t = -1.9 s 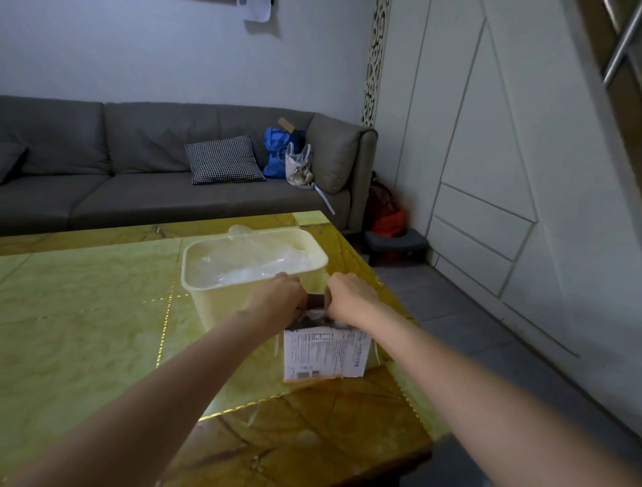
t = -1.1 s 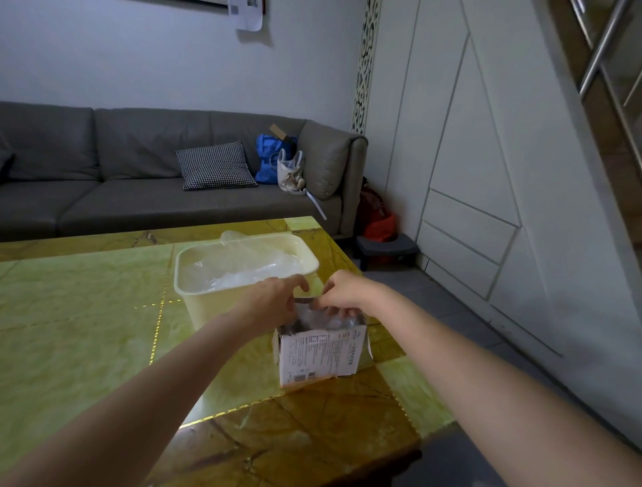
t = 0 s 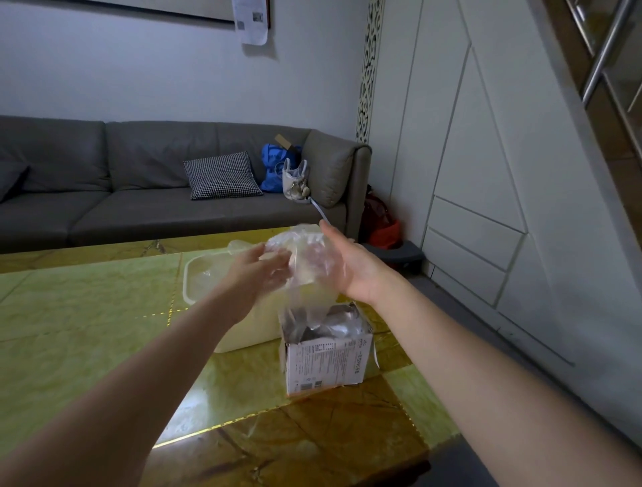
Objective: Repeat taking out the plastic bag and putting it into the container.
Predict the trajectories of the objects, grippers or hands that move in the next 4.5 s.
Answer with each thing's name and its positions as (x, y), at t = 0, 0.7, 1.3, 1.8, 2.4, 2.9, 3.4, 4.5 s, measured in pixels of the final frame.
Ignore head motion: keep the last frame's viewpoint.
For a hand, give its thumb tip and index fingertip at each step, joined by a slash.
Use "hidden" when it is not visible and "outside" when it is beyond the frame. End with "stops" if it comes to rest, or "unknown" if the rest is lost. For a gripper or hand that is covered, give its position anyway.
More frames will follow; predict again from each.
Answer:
small open cardboard box: (327, 352) (327, 352) (327, 352) (327, 352) (327, 355) (320, 357) (318, 363) (321, 358)
clear plastic bag: (304, 269) (254, 239) (268, 278) (255, 284) hidden hidden hidden hidden
clear plastic bag: hidden hidden hidden hidden hidden hidden (328, 326) (277, 224)
left hand: (291, 251)/(290, 253) (185, 217)/(181, 222) (248, 296)/(256, 267) (231, 290)/(240, 269) (308, 315)/(309, 314) (304, 310)/(300, 308) (314, 321)/(315, 296) (241, 235)/(245, 240)
right hand: (314, 221)/(307, 241) (316, 206)/(307, 211) (270, 262)/(261, 251) (274, 285)/(277, 272) (328, 320)/(332, 322) (303, 318)/(324, 311) (302, 314)/(310, 310) (328, 179)/(323, 175)

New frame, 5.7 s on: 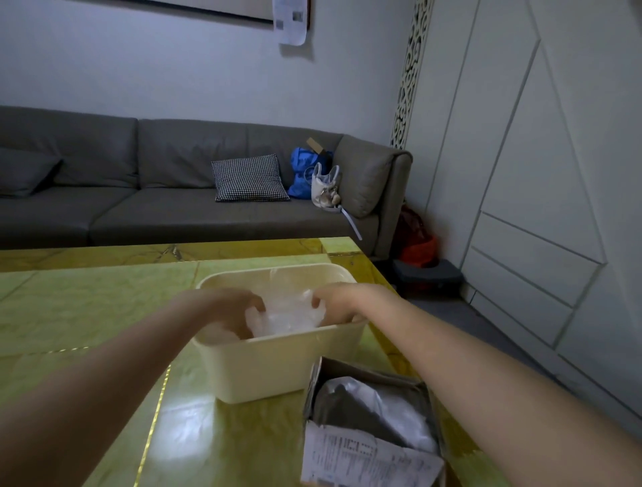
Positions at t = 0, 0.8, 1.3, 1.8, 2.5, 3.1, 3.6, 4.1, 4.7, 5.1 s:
small open cardboard box: (371, 432) (375, 414) stops
clear plastic bag: hidden hidden (372, 365) (379, 332) (330, 316) (333, 270) (287, 239) (296, 305) (279, 307) hidden
left hand: (252, 333)/(265, 306) (342, 376)/(331, 362) (359, 337)/(356, 337) (364, 338)/(357, 312) (322, 264)/(329, 265) (220, 207)/(222, 203) (272, 260)/(267, 205) (261, 331)/(280, 318) (259, 315)/(261, 300) (347, 354)/(353, 352)
right hand: (315, 325)/(311, 302) (382, 357)/(380, 356) (360, 336)/(371, 335) (367, 308)/(367, 292) (376, 308)/(382, 282) (385, 242)/(369, 227) (297, 221)/(292, 220) (328, 284)/(315, 278) (305, 304)/(298, 283) (387, 379)/(397, 376)

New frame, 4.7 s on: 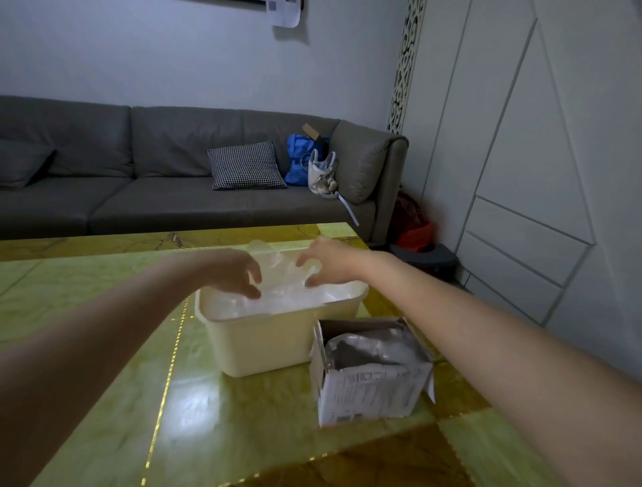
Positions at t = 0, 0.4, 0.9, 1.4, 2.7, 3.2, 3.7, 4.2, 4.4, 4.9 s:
clear plastic bag: hidden hidden (359, 344) (367, 319) (289, 272) (298, 293) (287, 298) hidden hidden hidden
clear plastic bag: hidden hidden hidden hidden hidden hidden hidden hidden (368, 349) (342, 290)
left hand: (260, 294)/(262, 280) (342, 326)/(348, 326) (340, 327)/(339, 325) (365, 326)/(345, 300) (303, 299)/(301, 246) (268, 313)/(292, 283) (256, 317)/(265, 283) (348, 327)/(353, 315) (352, 340)/(352, 341) (340, 270)/(338, 275)
right hand: (303, 283)/(296, 265) (379, 349)/(389, 346) (358, 340)/(370, 328) (355, 297)/(345, 284) (320, 262)/(308, 242) (307, 284)/(296, 269) (320, 302)/(310, 282) (361, 341)/(396, 334) (380, 351)/(382, 340) (369, 252)/(393, 251)

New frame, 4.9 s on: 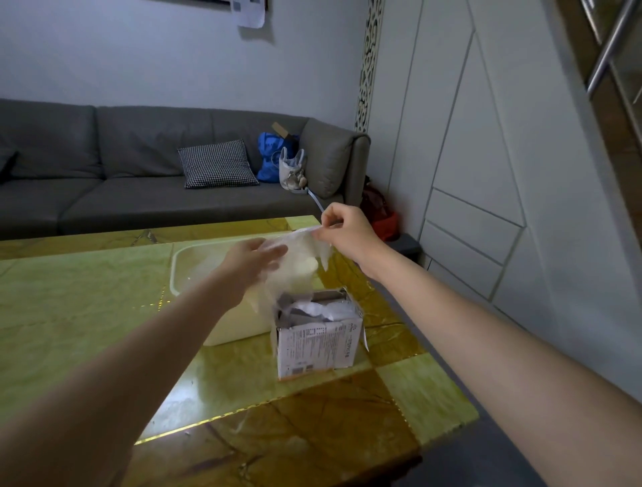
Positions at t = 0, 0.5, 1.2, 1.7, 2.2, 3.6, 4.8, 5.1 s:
clear plastic bag: (289, 263) (295, 251) (273, 249) (237, 244) (267, 269) hidden hidden hidden
clear plastic bag: hidden hidden hidden hidden hidden (314, 308) (305, 260) (263, 243)
left hand: (287, 248)/(286, 252) (282, 249)/(282, 244) (226, 216)/(215, 210) (208, 237)/(206, 231) (239, 285)/(250, 265) (297, 299)/(296, 304) (289, 265)/(295, 272) (226, 223)/(228, 229)
right hand: (309, 232)/(325, 230) (317, 220)/(318, 241) (317, 208)/(316, 198) (271, 198)/(251, 186) (301, 253)/(289, 251) (315, 301)/(318, 297) (324, 238)/(310, 232) (310, 221)/(296, 213)

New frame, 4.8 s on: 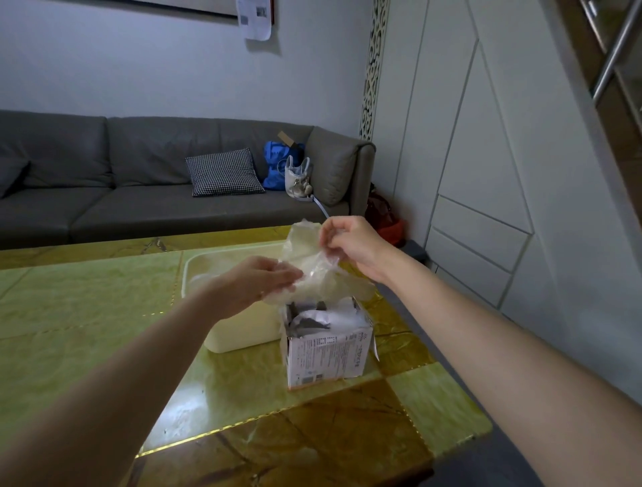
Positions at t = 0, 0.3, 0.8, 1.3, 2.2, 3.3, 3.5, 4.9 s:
clear plastic bag: (316, 269) (273, 252) (262, 268) (260, 289) hidden hidden hidden hidden
clear plastic bag: hidden hidden hidden hidden hidden (315, 269) (307, 266) (269, 275)
left hand: (300, 274)/(305, 281) (238, 233)/(239, 239) (252, 291)/(249, 265) (239, 299)/(245, 283) (306, 299)/(315, 301) (304, 267)/(296, 258) (290, 260)/(290, 262) (243, 296)/(259, 272)
right hand: (334, 247)/(321, 242) (320, 230)/(306, 222) (297, 263)/(289, 255) (285, 291)/(278, 278) (331, 316)/(330, 309) (322, 232)/(325, 227) (339, 209)/(342, 204) (301, 273)/(295, 263)

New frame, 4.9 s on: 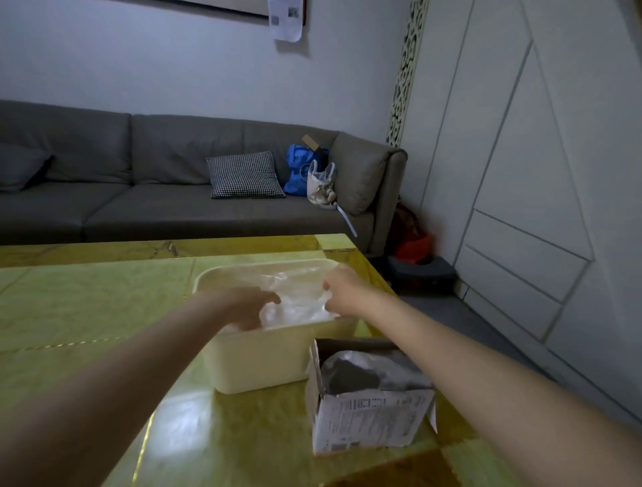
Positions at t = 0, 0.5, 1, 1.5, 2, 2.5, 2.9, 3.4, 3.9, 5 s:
clear plastic bag: (295, 299) (284, 315) hidden hidden hidden hidden hidden hidden hidden hidden
clear plastic bag: hidden hidden hidden (367, 362) (362, 341) (348, 267) (325, 262) (332, 267) (349, 265) (296, 296)
left hand: (262, 324)/(282, 293) (257, 322)/(271, 302) (308, 301)/(318, 297) (349, 344)/(350, 343) (355, 316)/(358, 308) (340, 259)/(335, 268) (307, 241)/(321, 229) (292, 263)/(307, 238) (298, 246)/(265, 198) (266, 322)/(274, 299)
right hand: (334, 300)/(326, 286) (314, 322)/(304, 307) (348, 327)/(371, 336) (362, 340)/(360, 337) (344, 288)/(357, 305) (380, 197)/(372, 218) (372, 264)/(377, 299) (359, 259)/(362, 259) (341, 216)/(336, 215) (306, 273)/(312, 252)

